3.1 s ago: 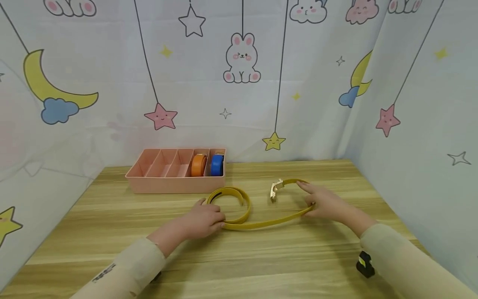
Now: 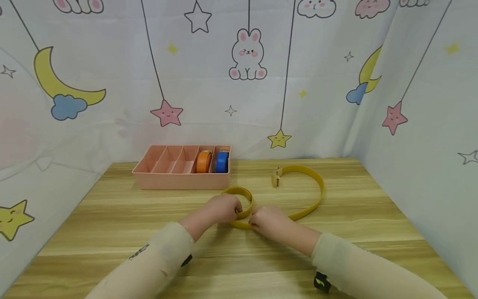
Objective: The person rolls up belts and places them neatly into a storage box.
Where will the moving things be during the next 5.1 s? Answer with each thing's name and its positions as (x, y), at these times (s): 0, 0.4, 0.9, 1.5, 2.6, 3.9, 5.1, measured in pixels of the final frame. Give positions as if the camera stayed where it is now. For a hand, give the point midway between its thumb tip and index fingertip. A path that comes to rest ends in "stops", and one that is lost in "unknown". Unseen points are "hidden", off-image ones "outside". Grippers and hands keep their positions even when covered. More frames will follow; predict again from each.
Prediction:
yellow belt: (246, 225) (246, 226) (247, 227) (252, 228) (263, 216) (324, 219) (327, 214)
left hand: (234, 215) (230, 213) (222, 205) (207, 201) (203, 215) (248, 223) (245, 193)
right hand: (249, 224) (250, 225) (251, 227) (269, 225) (305, 212) (258, 220) (257, 216)

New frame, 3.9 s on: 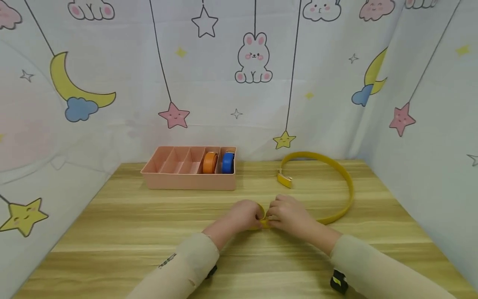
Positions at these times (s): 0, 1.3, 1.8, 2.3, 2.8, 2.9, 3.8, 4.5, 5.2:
yellow belt: (329, 219) (333, 215) (338, 217) (313, 227) (305, 229) (305, 232) (354, 214) (356, 211) (357, 210)
left hand: (253, 223) (250, 194) (242, 190) (240, 191) (241, 193) (243, 194) (246, 198) (250, 199) (254, 196)
right hand: (263, 220) (263, 216) (266, 217) (269, 206) (263, 204) (262, 200) (250, 194) (255, 194) (258, 196)

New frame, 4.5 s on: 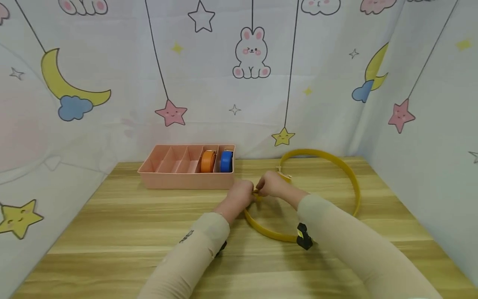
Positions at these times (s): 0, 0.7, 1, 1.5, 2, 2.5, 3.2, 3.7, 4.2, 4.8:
yellow belt: (356, 209) (357, 208) (357, 209) (368, 212) (368, 212) (364, 209) (366, 206) (366, 202) stops
left hand: (249, 197) (253, 194) (256, 192) (252, 196) (246, 201) (248, 213) (246, 207) (246, 203) (246, 203) (245, 199)
right hand: (254, 192) (257, 195) (247, 214) (259, 214) (261, 204) (260, 199) (260, 197) (256, 194) (253, 199) (254, 198)

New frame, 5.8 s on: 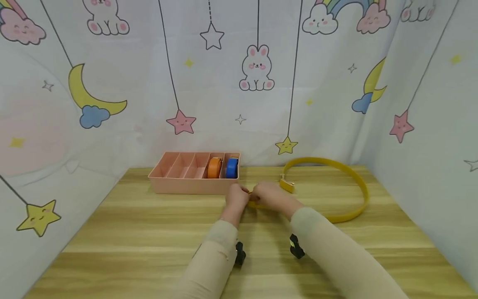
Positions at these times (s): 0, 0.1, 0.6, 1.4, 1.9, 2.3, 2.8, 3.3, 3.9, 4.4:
yellow belt: (364, 207) (363, 206) (361, 201) (357, 197) (353, 198) (350, 200) (352, 196) (350, 196) (345, 196) (344, 194)

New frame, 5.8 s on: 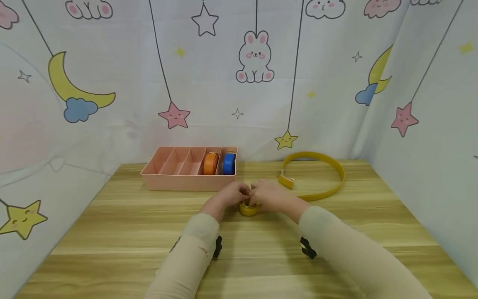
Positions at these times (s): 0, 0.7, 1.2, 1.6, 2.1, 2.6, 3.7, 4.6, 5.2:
yellow belt: (336, 189) (328, 192) (326, 194) (323, 190) (313, 194) (308, 198) (302, 195) (299, 192) (295, 196)

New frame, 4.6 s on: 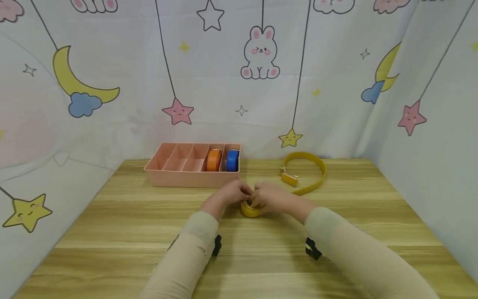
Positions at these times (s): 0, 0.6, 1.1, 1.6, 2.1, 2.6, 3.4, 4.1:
yellow belt: (303, 191) (300, 195) (297, 199) (304, 196) (299, 199) (302, 207) (305, 199) (306, 208)

